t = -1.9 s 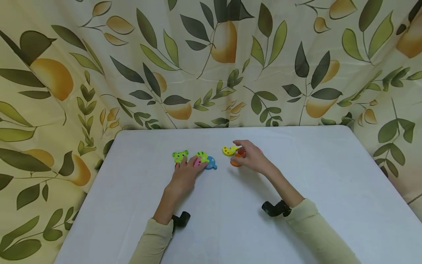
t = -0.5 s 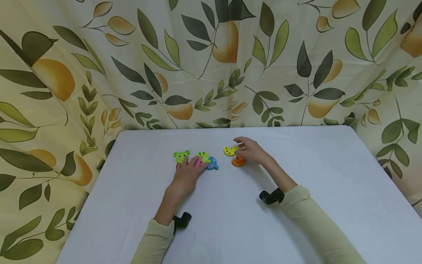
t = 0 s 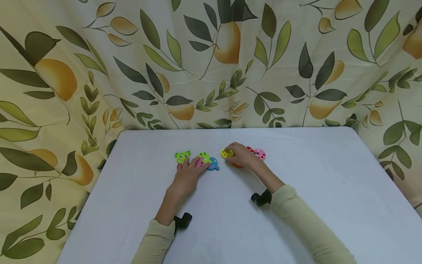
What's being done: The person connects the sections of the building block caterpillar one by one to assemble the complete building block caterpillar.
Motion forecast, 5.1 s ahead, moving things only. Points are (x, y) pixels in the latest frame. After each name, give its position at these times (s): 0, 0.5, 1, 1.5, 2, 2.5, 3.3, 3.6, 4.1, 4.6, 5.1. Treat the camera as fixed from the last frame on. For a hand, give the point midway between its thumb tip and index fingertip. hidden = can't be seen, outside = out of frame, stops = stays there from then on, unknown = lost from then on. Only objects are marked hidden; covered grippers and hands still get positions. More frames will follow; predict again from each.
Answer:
yellow caterpillar segment: (228, 154) (225, 157) (220, 168) stops
left hand: (210, 170) (211, 170) (211, 170) (211, 170) (211, 170) (211, 171) (216, 170) (219, 169) (222, 167) (225, 166) (226, 166)
right hand: (232, 156) (229, 159) (225, 166) (223, 166) (223, 168) (237, 164) (264, 154) (264, 152) (261, 150) (255, 150) (253, 149)

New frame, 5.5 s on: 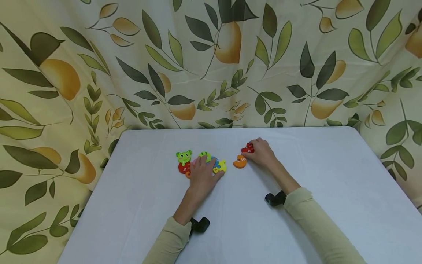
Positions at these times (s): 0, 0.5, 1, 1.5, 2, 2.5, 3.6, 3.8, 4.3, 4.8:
yellow caterpillar segment: (222, 166) (222, 166) (222, 166) (222, 166) (222, 166) (222, 166) (222, 166) (222, 168) (235, 177) (235, 178)
red caterpillar segment: (248, 148) (242, 151) (234, 170) (234, 162) (228, 161) (227, 162) (227, 161) (227, 162) (241, 170) (241, 171)
caterpillar body with green head: (200, 162) (200, 162) (200, 162) (200, 162) (200, 162) (200, 162) (200, 162) (200, 163) (211, 169) (212, 169)
left hand: (227, 166) (227, 165) (227, 165) (227, 166) (228, 166) (228, 166) (228, 167) (228, 167) (240, 175) (240, 174)
right hand: (253, 149) (245, 152) (236, 171) (236, 164) (232, 162) (231, 163) (243, 160) (257, 155) (267, 153) (264, 154)

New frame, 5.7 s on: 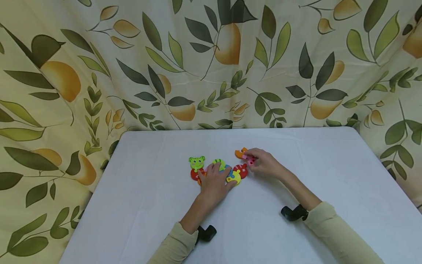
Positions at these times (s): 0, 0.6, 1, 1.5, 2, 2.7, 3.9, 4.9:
orange caterpillar tail piece: (241, 153) (241, 153) (241, 153) (241, 153) (241, 152) (242, 151) (256, 172) (256, 170)
left hand: (241, 175) (241, 175) (241, 175) (241, 175) (241, 175) (240, 174) (241, 176) (225, 171)
right hand: (253, 160) (251, 164) (251, 165) (252, 166) (251, 153) (248, 153) (262, 172) (262, 170)

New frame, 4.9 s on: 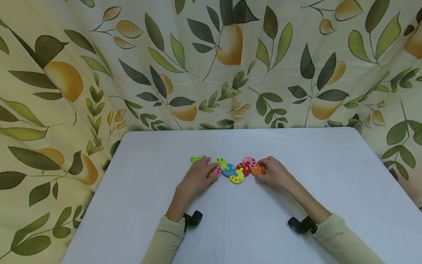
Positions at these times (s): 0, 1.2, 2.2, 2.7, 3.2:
orange caterpillar tail piece: (258, 170) (258, 167) (257, 163) stops
left hand: (226, 171) (214, 167) (215, 168) unknown
right hand: (263, 170) (264, 168) (266, 160) (267, 159) unknown

